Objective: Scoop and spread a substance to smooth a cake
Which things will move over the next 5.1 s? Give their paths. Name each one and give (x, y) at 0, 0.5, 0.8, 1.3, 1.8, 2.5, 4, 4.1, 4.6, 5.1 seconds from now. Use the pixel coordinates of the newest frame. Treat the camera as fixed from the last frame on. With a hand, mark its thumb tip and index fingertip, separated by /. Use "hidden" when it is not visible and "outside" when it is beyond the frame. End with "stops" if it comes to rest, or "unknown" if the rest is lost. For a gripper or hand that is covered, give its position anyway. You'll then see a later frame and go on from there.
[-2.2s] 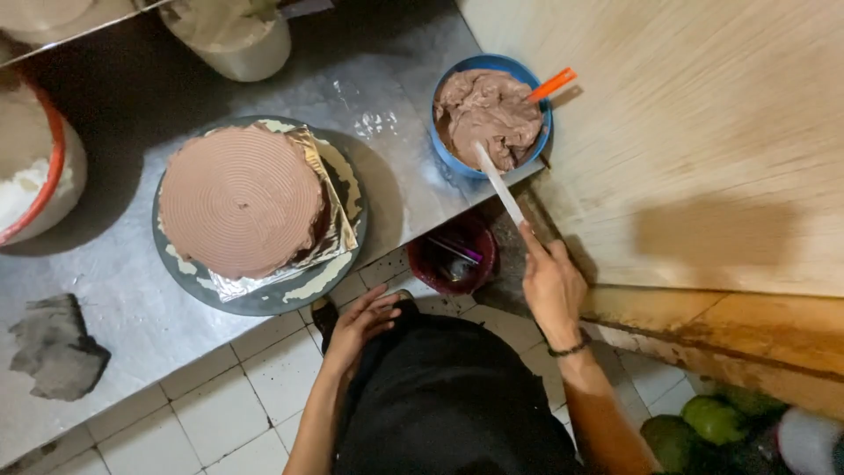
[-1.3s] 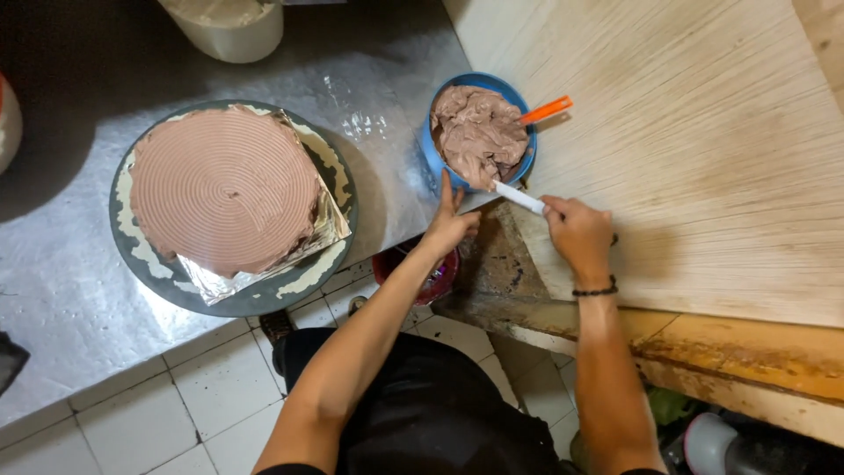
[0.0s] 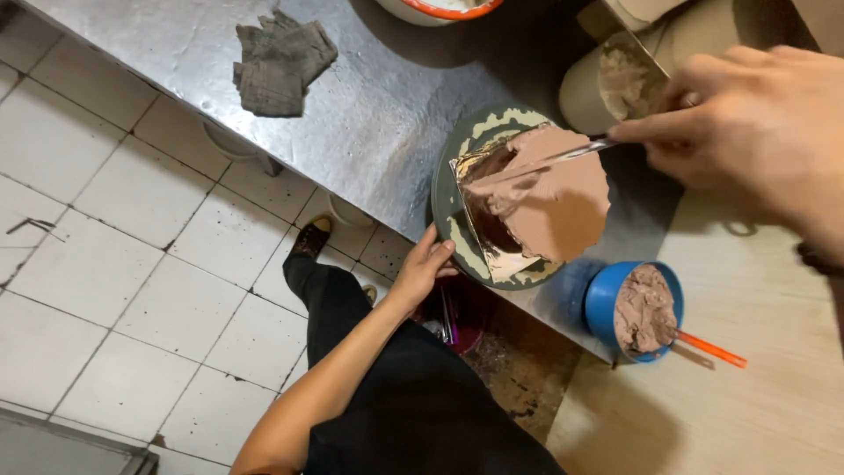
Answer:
metal icing spatula with black handle: (587, 148) (538, 184) (535, 186) (545, 146) (539, 146) (538, 181) (641, 366) (633, 366) (650, 366) (637, 273)
chocolate frosted cake on foil board: (541, 198) (529, 200) (533, 201) (540, 202) (537, 200) (536, 202) (509, 184) (509, 184) (509, 184) (534, 195)
worn green cake turntable: (512, 199) (515, 203) (516, 201) (520, 200) (516, 199) (515, 200) (492, 189) (492, 189) (492, 189) (505, 197)
left hand: (451, 243)/(447, 219) (453, 246)/(451, 219) (452, 243)/(449, 217) (475, 275)/(480, 266) (473, 268)/(477, 251) (451, 242)/(447, 225) (412, 226)/(410, 206) (409, 227)/(406, 208) (428, 231)/(426, 218) (448, 242)/(443, 218)
right hand: (645, 134)/(617, 120) (581, 192)/(579, 174) (583, 186)/(561, 166) (595, 145)/(580, 145) (574, 157)/(575, 136) (587, 195)/(567, 171) (648, 379)/(639, 369) (645, 376)/(635, 365) (658, 399)/(656, 388) (707, 300)/(695, 273)

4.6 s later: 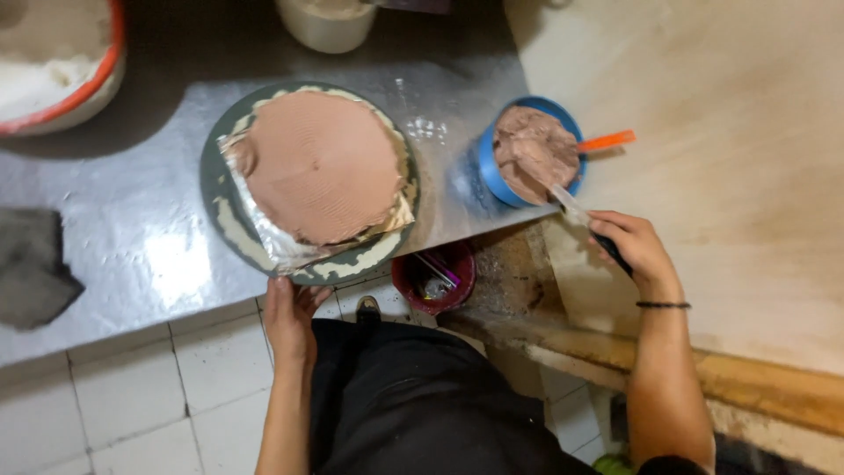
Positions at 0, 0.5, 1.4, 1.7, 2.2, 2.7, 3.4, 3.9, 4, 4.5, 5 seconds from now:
metal icing spatula with black handle: (567, 202) (412, 191) (235, 222) (190, 191) (209, 236) (233, 197) (540, 117) (573, 186) (567, 194) (572, 196) (296, 229)
chocolate frosted cake on foil board: (318, 168) (343, 159) (343, 169) (346, 164) (344, 164) (345, 160) (341, 162) (314, 167) (314, 167) (314, 167) (339, 157)
worn green cake turntable: (310, 183) (324, 182) (325, 178) (326, 177) (323, 180) (324, 178) (325, 183) (310, 185) (310, 185) (310, 185) (324, 180)
left hand: (280, 276)/(280, 260) (299, 273)/(289, 249) (328, 276)/(331, 253) (337, 275)/(343, 258) (301, 273)/(303, 249) (332, 275)/(339, 255) (296, 279)/(285, 268) (285, 285)/(271, 267) (287, 285)/(274, 267) (294, 280)/(279, 268) (295, 272)/(285, 248)
right hand: (590, 225)/(586, 215) (474, 168)/(439, 158) (259, 216)/(265, 184) (214, 176)/(208, 153) (221, 199)/(210, 199) (270, 184)/(250, 162) (596, 101)/(578, 96) (588, 194)/(577, 189) (581, 196)/(573, 194) (593, 218)/(592, 205) (368, 208)/(295, 207)

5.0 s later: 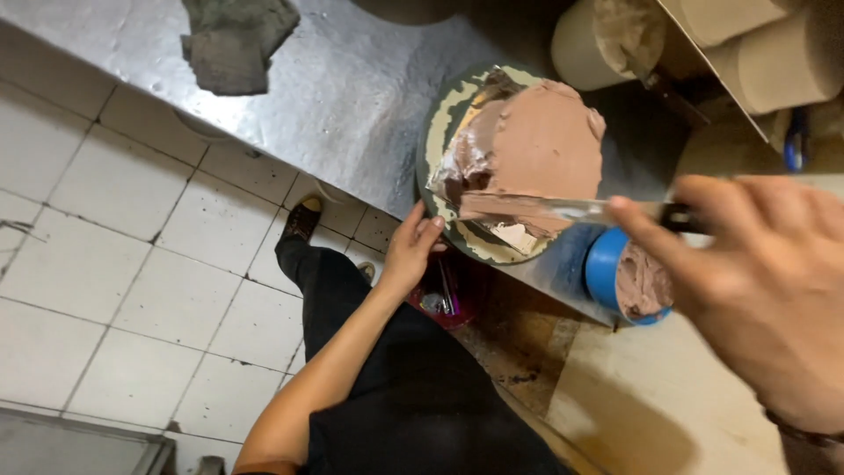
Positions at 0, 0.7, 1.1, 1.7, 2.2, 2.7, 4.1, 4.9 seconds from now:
metal icing spatula with black handle: (580, 210) (525, 146) (514, 188) (512, 167) (649, 182) (679, 336) (577, 198) (507, 157)
chocolate frosted cake on foil board: (531, 161) (523, 164) (528, 159) (523, 160) (530, 162) (509, 149) (537, 154) (530, 157)
left hand: (440, 219)/(433, 192) (460, 243)/(466, 226) (447, 228)/(453, 206) (455, 241)/(463, 230) (431, 221)/(426, 201) (421, 204)/(399, 179) (436, 213)/(428, 182) (454, 240)/(462, 231)
right hand: (663, 243)/(619, 199) (559, 169)/(576, 147) (565, 193)/(537, 165) (553, 185)/(568, 163) (708, 182)/(757, 184) (691, 357)/(687, 343) (684, 185)/(624, 175) (544, 160)/(539, 134)

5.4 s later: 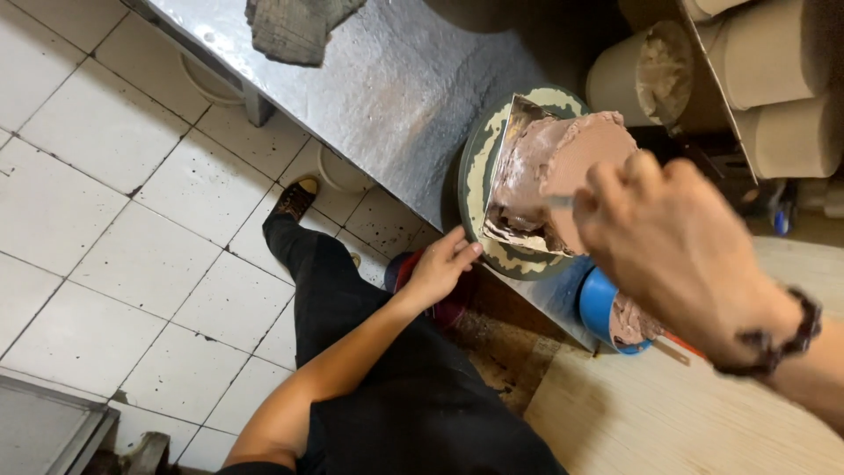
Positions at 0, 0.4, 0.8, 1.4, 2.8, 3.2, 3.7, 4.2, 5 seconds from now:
metal icing spatula with black handle: (564, 202) (591, 150) (580, 191) (591, 155) (586, 187) (578, 205) (583, 198) (582, 215) (587, 197)
left hand: (480, 245)/(484, 241) (489, 253)/(491, 238) (476, 234)/(455, 209) (491, 257)/(494, 244) (484, 240)/(459, 216) (484, 242)/(488, 223) (480, 235)/(484, 217) stops
right hand: (609, 224)/(627, 206) (636, 167)/(634, 139) (624, 208)/(632, 180) (636, 174)/(638, 160) (645, 197)/(615, 180) (624, 223)/(616, 195) (630, 219)/(628, 194) (629, 236)/(612, 209) (628, 207)/(636, 190)

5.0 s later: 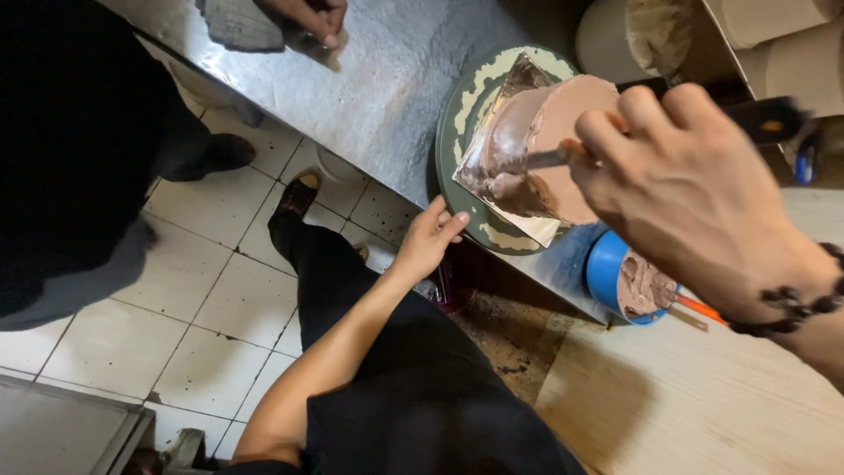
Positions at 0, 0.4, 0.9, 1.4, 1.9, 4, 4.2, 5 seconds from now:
metal icing spatula with black handle: (561, 157) (567, 162) (559, 164) (550, 183) (608, 258) (654, 324) (646, 315) (608, 295)
chocolate frosted cake on foil board: (547, 148) (549, 150) (545, 154) (544, 150) (563, 151) (559, 155) (540, 149) (490, 132)
worn green cake turntable: (517, 150) (516, 150) (515, 153) (516, 151) (529, 150) (548, 163) (536, 162) (501, 161)
left hand: (466, 215)/(469, 199) (463, 215)/(442, 196) (470, 226)/(467, 206) (452, 208)/(432, 187) (446, 195)/(438, 173) unknown
right hand: (605, 163)/(613, 144) (615, 178)/(600, 150) (597, 176)/(605, 139) (598, 197)/(611, 206) (678, 286)/(632, 260) (609, 355)/(613, 345) (597, 347)/(612, 343) (570, 316)/(565, 318)

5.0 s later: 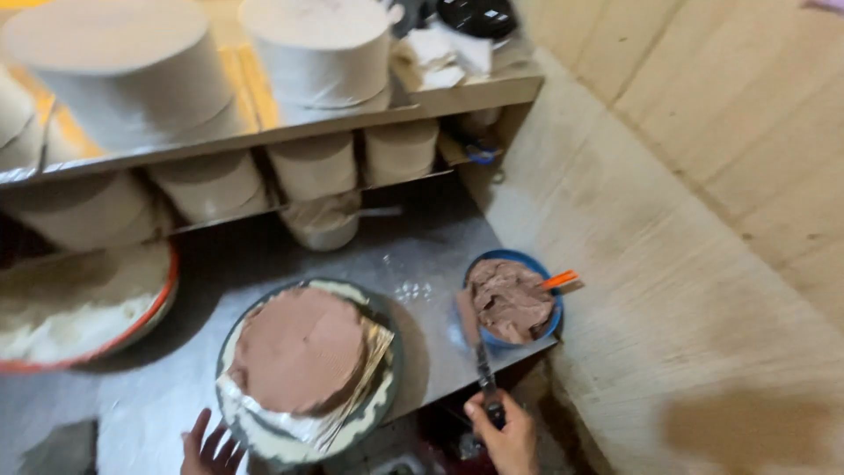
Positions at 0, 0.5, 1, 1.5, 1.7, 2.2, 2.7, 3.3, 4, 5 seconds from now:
metal icing spatula with black handle: (480, 356) (455, 331) (412, 307) (427, 320) (428, 319) (418, 310) (410, 360) (401, 379) (393, 383) (383, 384)
chocolate frosted cake on foil board: (301, 354) (316, 345) (320, 346) (319, 364) (317, 361) (316, 355) (315, 346) stops
worn green cake turntable: (309, 373) (315, 360) (315, 355) (315, 355) (315, 355) (314, 358) stops
left hand: (184, 433)/(203, 417) (229, 413)/(216, 396) (232, 366)/(223, 349) (227, 358)/(224, 353) (225, 354)/(223, 349) (221, 385)/(218, 376) outside/(362, 465) outside/(358, 460) (255, 455)/(274, 438) (270, 450)/(289, 446)
right hand: (471, 408)/(474, 410) (438, 391)/(439, 380) (402, 365)/(406, 349) (407, 375)/(410, 368) (405, 372)/(405, 368) (435, 360)/(440, 337) (461, 393)/(438, 373) (459, 420)/(430, 392) (450, 425)/(420, 396) (440, 427)/(412, 399)

